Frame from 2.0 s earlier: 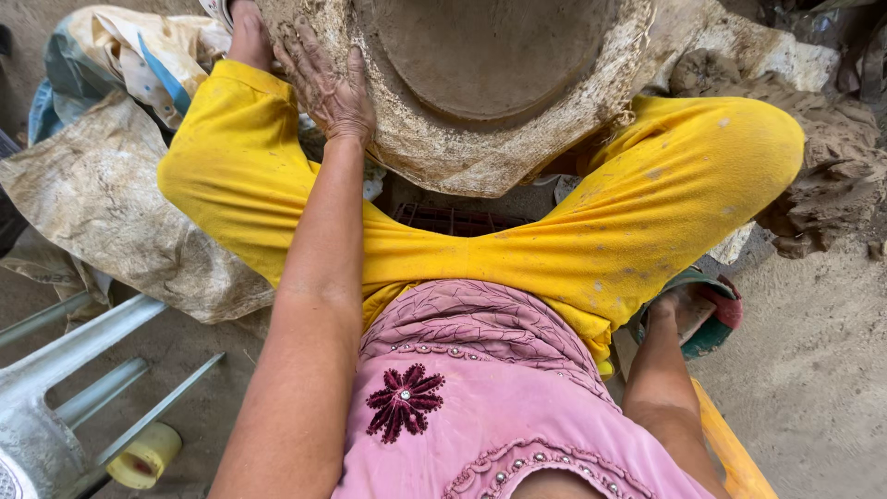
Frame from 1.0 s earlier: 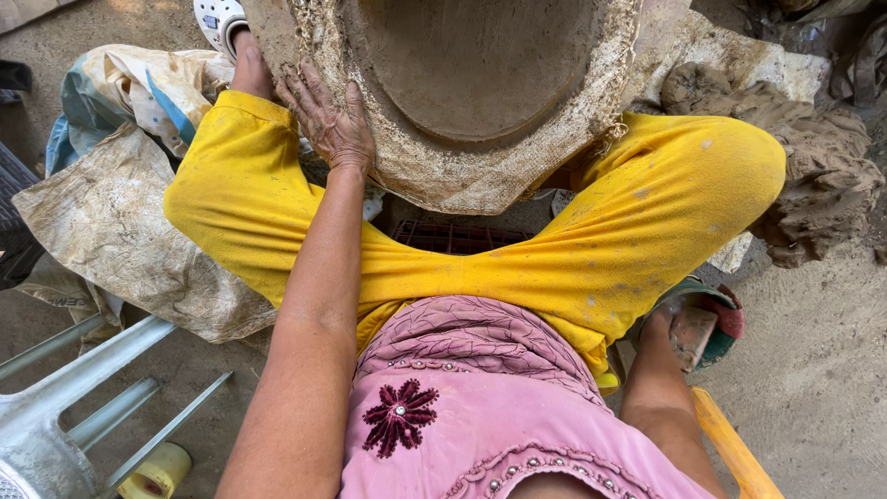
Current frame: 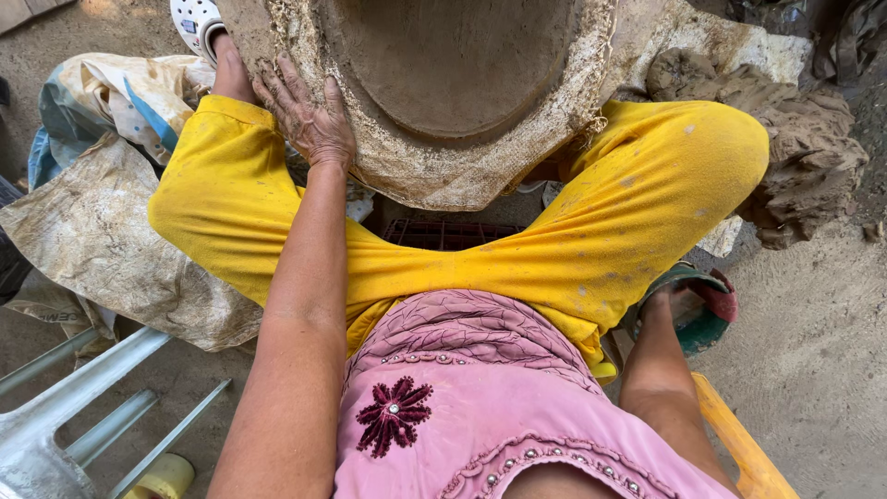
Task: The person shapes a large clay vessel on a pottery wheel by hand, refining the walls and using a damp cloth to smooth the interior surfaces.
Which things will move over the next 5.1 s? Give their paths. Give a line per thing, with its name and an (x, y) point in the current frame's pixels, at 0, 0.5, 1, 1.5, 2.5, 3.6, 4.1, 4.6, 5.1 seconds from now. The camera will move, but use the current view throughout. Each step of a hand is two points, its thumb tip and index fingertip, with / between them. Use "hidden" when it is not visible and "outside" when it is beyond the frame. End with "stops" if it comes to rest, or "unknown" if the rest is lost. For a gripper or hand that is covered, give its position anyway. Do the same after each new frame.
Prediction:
left hand: (331, 77)/(278, 56) (328, 74)/(277, 49) (320, 79)/(263, 46) (314, 76)/(261, 48) (316, 79)/(265, 51) (320, 90)/(272, 55) stops
right hand: (643, 248)/(638, 248) (647, 251)/(642, 252) (649, 260)/(645, 261) (658, 260)/(655, 261) (668, 261)/(664, 264) (693, 255)/(690, 260) (673, 197)/(671, 203) (662, 198)/(660, 204) (641, 257)/(641, 262)

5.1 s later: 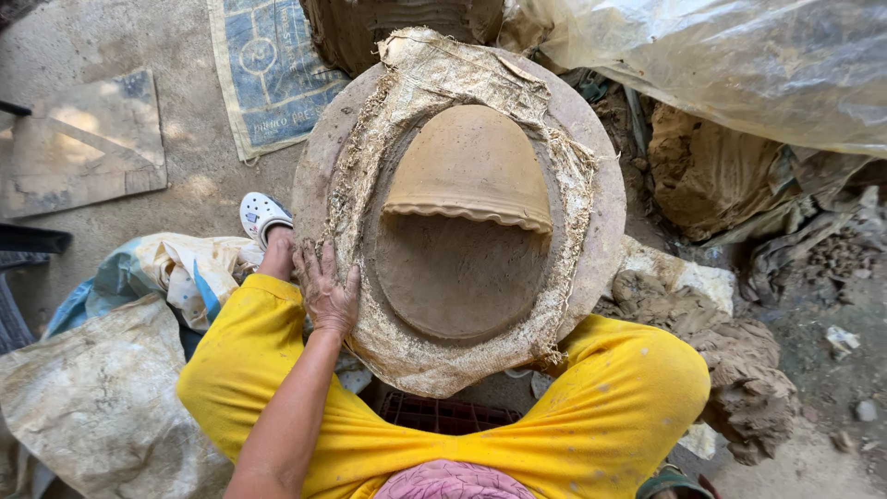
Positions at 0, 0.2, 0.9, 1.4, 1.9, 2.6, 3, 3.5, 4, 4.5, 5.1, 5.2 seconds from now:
left hand: (358, 268)/(325, 242) (355, 268)/(325, 238) (358, 258)/(328, 229) (354, 251)/(323, 223) (356, 257)/(325, 227) (358, 260)/(326, 234) (357, 261)/(326, 234) (358, 263)/(327, 236) (359, 265)/(327, 239) stops
right hand: (622, 452)/(623, 458) (610, 482)/(612, 488) (636, 493)/(635, 492) (641, 474)/(639, 464) (628, 480)/(624, 479) outside (587, 477)/(589, 470) outside outside outside outside outside

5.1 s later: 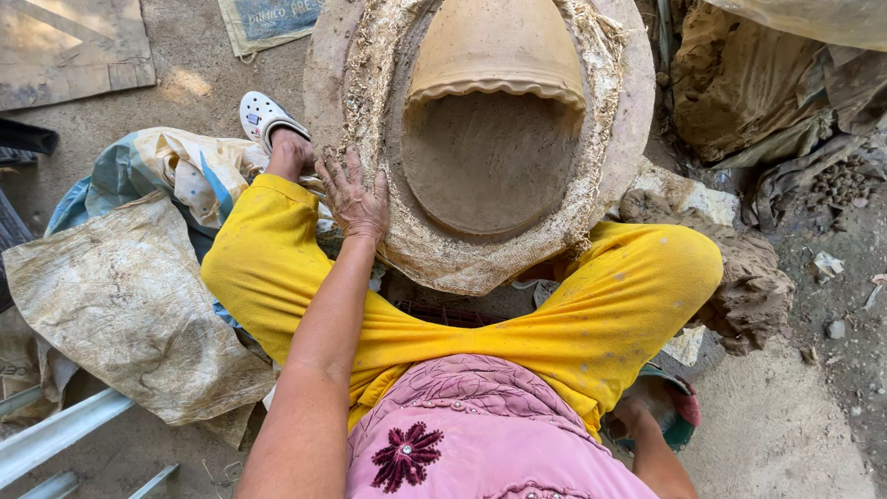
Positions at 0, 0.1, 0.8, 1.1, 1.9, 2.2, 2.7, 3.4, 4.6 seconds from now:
small flat orange smoothing pad: hidden hidden hidden hidden hidden hidden (683, 419) (486, 178) hidden
left hand: (382, 173)/(348, 146) (383, 173)/(348, 146) (382, 176)/(348, 149) (382, 177)/(348, 149) (382, 177)/(349, 149) (385, 178)/(352, 152) (388, 175)/(355, 147) (374, 157)/(343, 131) (376, 156)/(345, 130)
right hand: (589, 402)/(590, 409) (587, 405)/(587, 408) (609, 406)/(614, 407) (616, 406)/(625, 407) (620, 394)/(628, 401) (622, 394)/(627, 399) (672, 440)/(683, 430) (510, 187)/(493, 154) (485, 95)/(497, 85)

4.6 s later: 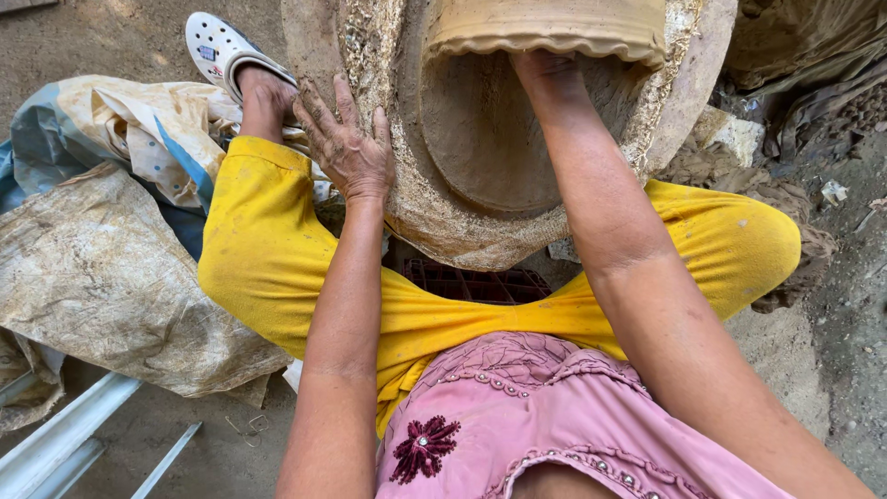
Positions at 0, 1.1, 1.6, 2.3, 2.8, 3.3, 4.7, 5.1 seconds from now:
small flat orange smoothing pad: hidden hidden hidden (521, 106) hidden hidden hidden (504, 106)
right hand: (513, 12)/outside (545, 22)/outside (539, 26)/(542, 3) (545, 121)/(546, 84) (526, 61)/(527, 40) (491, 7)/outside (504, 30)/outside (498, 113)/(492, 88)

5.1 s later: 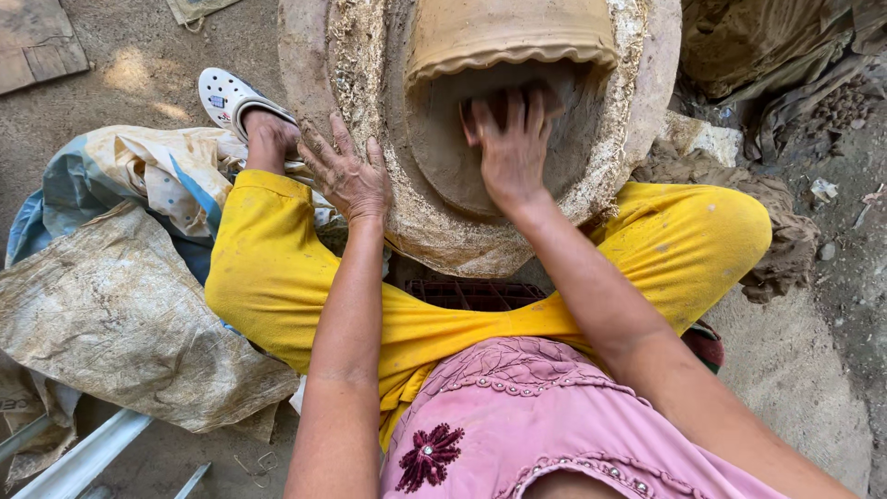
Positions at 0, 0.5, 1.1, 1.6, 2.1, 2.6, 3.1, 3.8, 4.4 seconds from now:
small flat orange smoothing pad: (488, 116) (484, 73) hidden hidden (567, 88) (507, 128) (491, 139) (468, 154) hidden
right hand: (483, 123)/(476, 102) (494, 73)/(483, 40) (500, 48)/(504, 11) (514, 67)/(534, 36) (518, 86)/(545, 57) (514, 138)/(524, 125) (483, 53)/(485, 37) (484, 156)/(465, 141) (502, 67)/(519, 38)

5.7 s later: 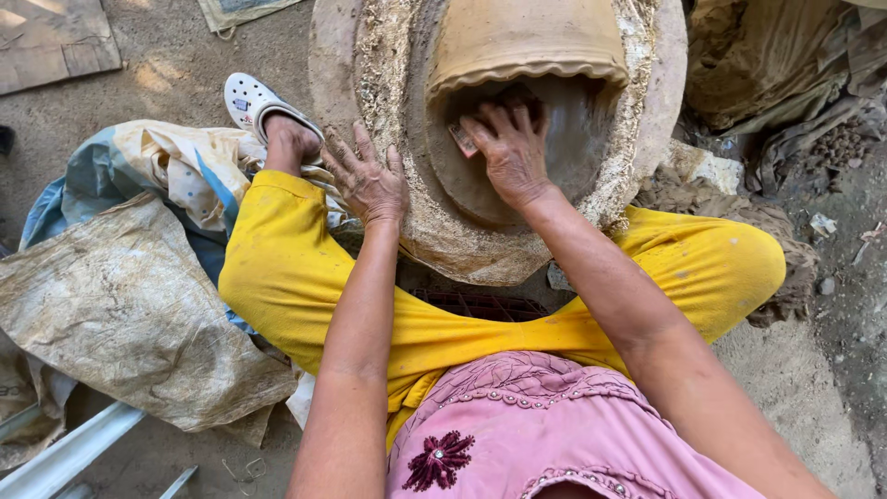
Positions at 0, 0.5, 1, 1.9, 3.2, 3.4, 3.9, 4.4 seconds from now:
small flat orange smoothing pad: (468, 134) (476, 177) (531, 224) (532, 184) (602, 77) (597, 127) (606, 71) (620, 61)
left hand: (391, 147)/(353, 121) (392, 146)/(353, 121) (394, 143)/(355, 116) (405, 178)/(369, 138) (442, 215)/(373, 138) stops
right hand: (498, 139)/(470, 126) (505, 176)/(477, 165) (545, 222)/(523, 211) (542, 181)/(544, 180) (614, 78)/(608, 68) (598, 117)/(605, 113) (621, 73)/(611, 63) (644, 83)/(632, 46)

